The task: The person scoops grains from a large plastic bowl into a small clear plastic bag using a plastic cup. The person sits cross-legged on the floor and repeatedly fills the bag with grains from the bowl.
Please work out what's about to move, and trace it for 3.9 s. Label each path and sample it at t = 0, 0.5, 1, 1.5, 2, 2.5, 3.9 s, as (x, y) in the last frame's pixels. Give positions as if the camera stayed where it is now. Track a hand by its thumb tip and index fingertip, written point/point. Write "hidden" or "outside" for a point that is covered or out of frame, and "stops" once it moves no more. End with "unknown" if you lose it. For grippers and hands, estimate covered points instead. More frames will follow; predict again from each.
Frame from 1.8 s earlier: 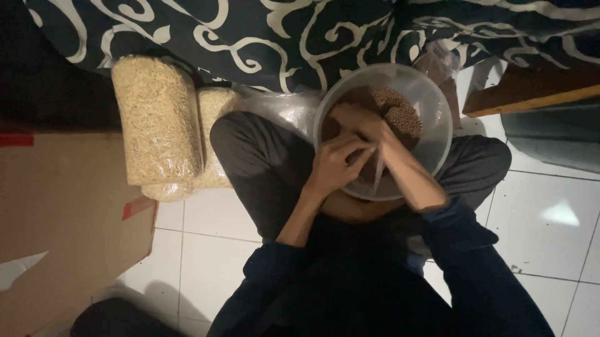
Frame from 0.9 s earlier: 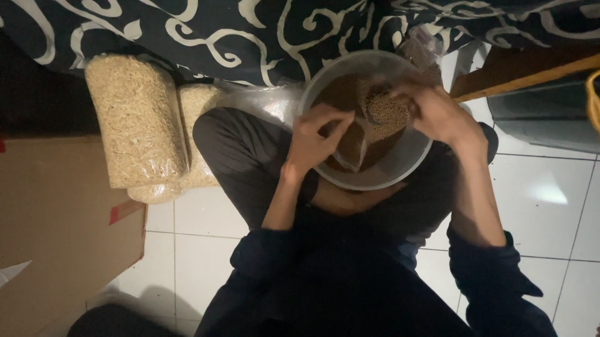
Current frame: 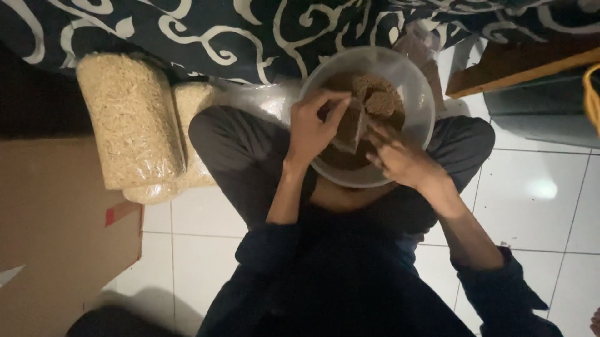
right hand: (369, 164)/(361, 128) (375, 168)/(372, 151) (380, 151)/(393, 93) (370, 159)/(368, 107) (364, 164)/(361, 155) (378, 138)/(388, 92) (375, 153)/(394, 94)

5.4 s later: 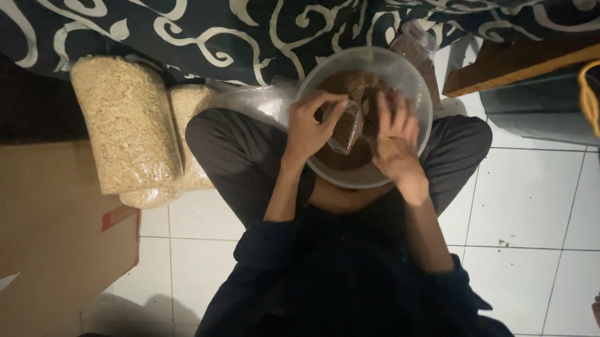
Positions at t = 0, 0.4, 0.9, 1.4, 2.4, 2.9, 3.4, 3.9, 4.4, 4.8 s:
small clear plastic bag: (345, 128) (346, 128) (346, 128) (346, 128) (345, 129) (346, 129) (357, 130) (357, 125) (359, 134) (356, 129)
dark plastic cup: (377, 106) (377, 106) (377, 106) (377, 106) (377, 110) (391, 120) (400, 120) (409, 124) (406, 135) (403, 135)
left hand: (346, 100)/(351, 97) (346, 100)/(348, 98) (345, 100)/(349, 98) (345, 101)/(349, 97) (346, 102)/(350, 98) (345, 103)/(349, 99) (358, 103)/(362, 100) (365, 90)/(368, 84) (379, 92)/(387, 98) (369, 98)/(376, 102)
right hand: (375, 157)/(383, 93) (358, 156)/(359, 160) (364, 142)/(388, 93) (379, 148)/(373, 91) (372, 133)/(380, 116) (374, 132)/(396, 96) (375, 128)/(442, 84) (389, 121)/(410, 99) (381, 129)/(407, 107) (374, 138)/(411, 106)

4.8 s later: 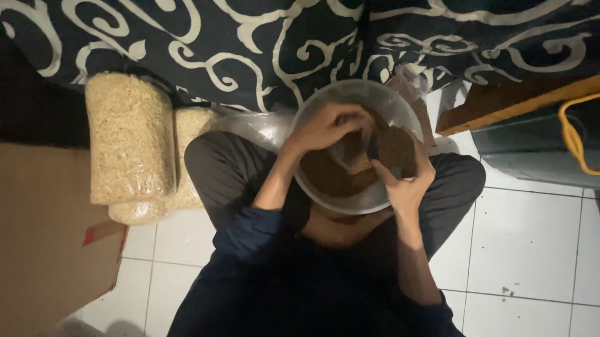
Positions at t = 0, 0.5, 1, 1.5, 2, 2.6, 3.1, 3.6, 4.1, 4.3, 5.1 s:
small clear plastic bag: (355, 148) (357, 137) (342, 142) (338, 143) (354, 137) (356, 132) (372, 131) stops
dark plastic cup: (397, 150) (390, 152) (392, 156) (393, 150) (394, 144) (400, 139) (408, 144) (407, 141) (406, 139) (404, 138) (398, 139)
left hand: (367, 120)/(374, 125) (378, 113)/(381, 114) (347, 92)/(364, 110) (360, 99)/(350, 121) (367, 121)/(370, 84) (369, 105)/(367, 92) (382, 105)/(385, 93) (375, 109)/(380, 106) stops
right hand: (372, 157)/(406, 130) (363, 161)/(400, 132) (364, 163)/(405, 129) (367, 159)/(407, 125) (368, 150)/(408, 119) (378, 142)/(417, 114) (379, 146)/(425, 120) (383, 146)/(426, 122) (379, 145)/(431, 121) (380, 143)/(426, 120) (377, 143)/(420, 118)

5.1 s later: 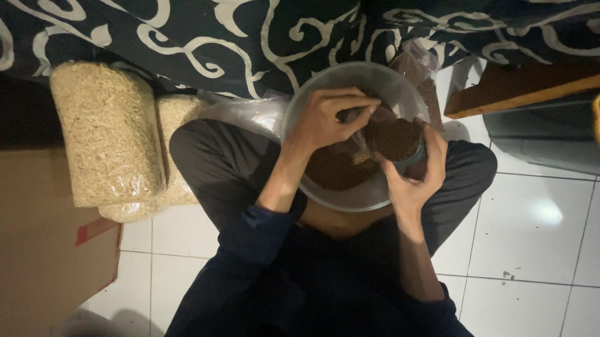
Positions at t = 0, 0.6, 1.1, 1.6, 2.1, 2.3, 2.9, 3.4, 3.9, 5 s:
dark plastic cup: (400, 143) (411, 142) (408, 142) (412, 148) (415, 148) (414, 148) (411, 148) (414, 147) (427, 148) (439, 141)
left hand: (376, 106)/(384, 104) (371, 107)/(381, 105) (373, 107)/(381, 106) (372, 113)/(378, 116) (373, 114)/(379, 111) (372, 115)/(379, 111) (376, 111)/(382, 112) (376, 110)/(381, 112) (374, 118)/(379, 112) (363, 96)/(369, 106)
right hand: (377, 146)/(426, 121) (384, 150)/(446, 127) (382, 152)/(479, 135) (384, 154)/(462, 132) (386, 154)/(470, 132) (387, 156)/(486, 140) (385, 155)/(438, 129) (382, 153)/(464, 133) (396, 153)/(461, 130) (415, 144)/(466, 124)

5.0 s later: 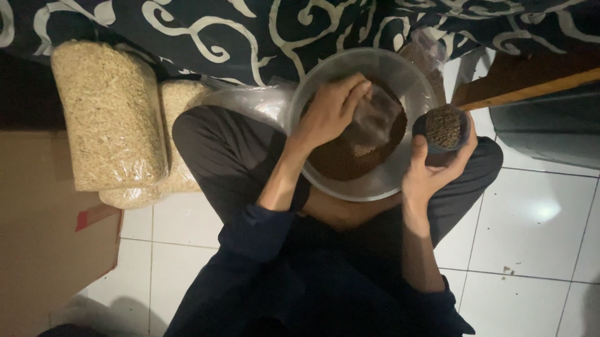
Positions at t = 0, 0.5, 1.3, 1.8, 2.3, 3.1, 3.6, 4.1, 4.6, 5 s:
small clear plastic bag: (372, 117) (365, 115) (360, 112) (362, 115) (372, 119) (371, 122) (373, 119) stops
dark plastic cup: (442, 132) (439, 130) (440, 130) (435, 130) (428, 136) (422, 139) (413, 136) (428, 131) stops
left hand: (366, 85)/(372, 96) (367, 80)/(379, 78) (338, 80)/(348, 75) (362, 68)/(350, 77) (345, 101)/(354, 89) (358, 146)/(353, 99) (347, 141)/(353, 96) (357, 141)/(353, 97) (355, 141)/(355, 92) (360, 140)/(355, 95)
right hand: (417, 135)/(469, 115) (414, 133)/(465, 114) (419, 135)/(464, 114) (414, 135)/(460, 113) (397, 143)/(452, 118) (388, 144)/(460, 118) (386, 142)/(441, 110) (397, 133)/(455, 106) (392, 137)/(495, 117) (384, 133)/(480, 109)

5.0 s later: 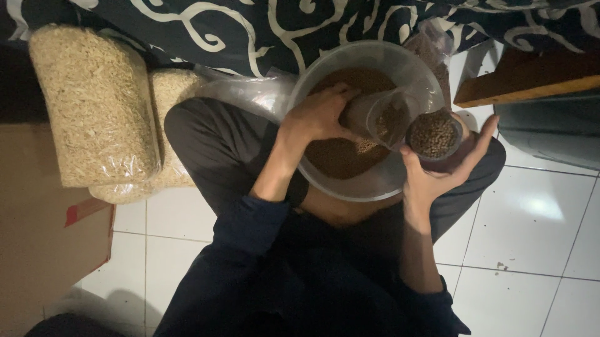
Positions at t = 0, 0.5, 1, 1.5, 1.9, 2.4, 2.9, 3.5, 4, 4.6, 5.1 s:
small clear plastic bag: (378, 117) (379, 117) (377, 115) (379, 116) (379, 115) (373, 142) (376, 143) (378, 145) (377, 142) (377, 147) (376, 149)
dark plastic cup: (434, 137) (434, 134) (431, 133) (433, 134) (441, 133) (439, 134) (402, 105) (382, 99) stops
left hand: (362, 142)/(358, 93) (362, 142)/(358, 92) (359, 143)/(357, 90) (363, 143)/(358, 92) (363, 143)/(357, 94) (349, 148)/(347, 123) (354, 157)/(352, 126) (352, 160)/(353, 124) (353, 159)/(355, 124) (352, 164)/(358, 128) (356, 163)/(360, 125)
right hand: (389, 140)/(492, 120) (394, 141)/(487, 119) (397, 139)/(492, 123) (392, 139)/(489, 122) (401, 133)/(495, 116) (410, 126)/(461, 111) (389, 129)/(403, 85) (402, 132)/(411, 109) (382, 161)/(382, 119) (396, 109)/(399, 99) (415, 144)/(421, 134)

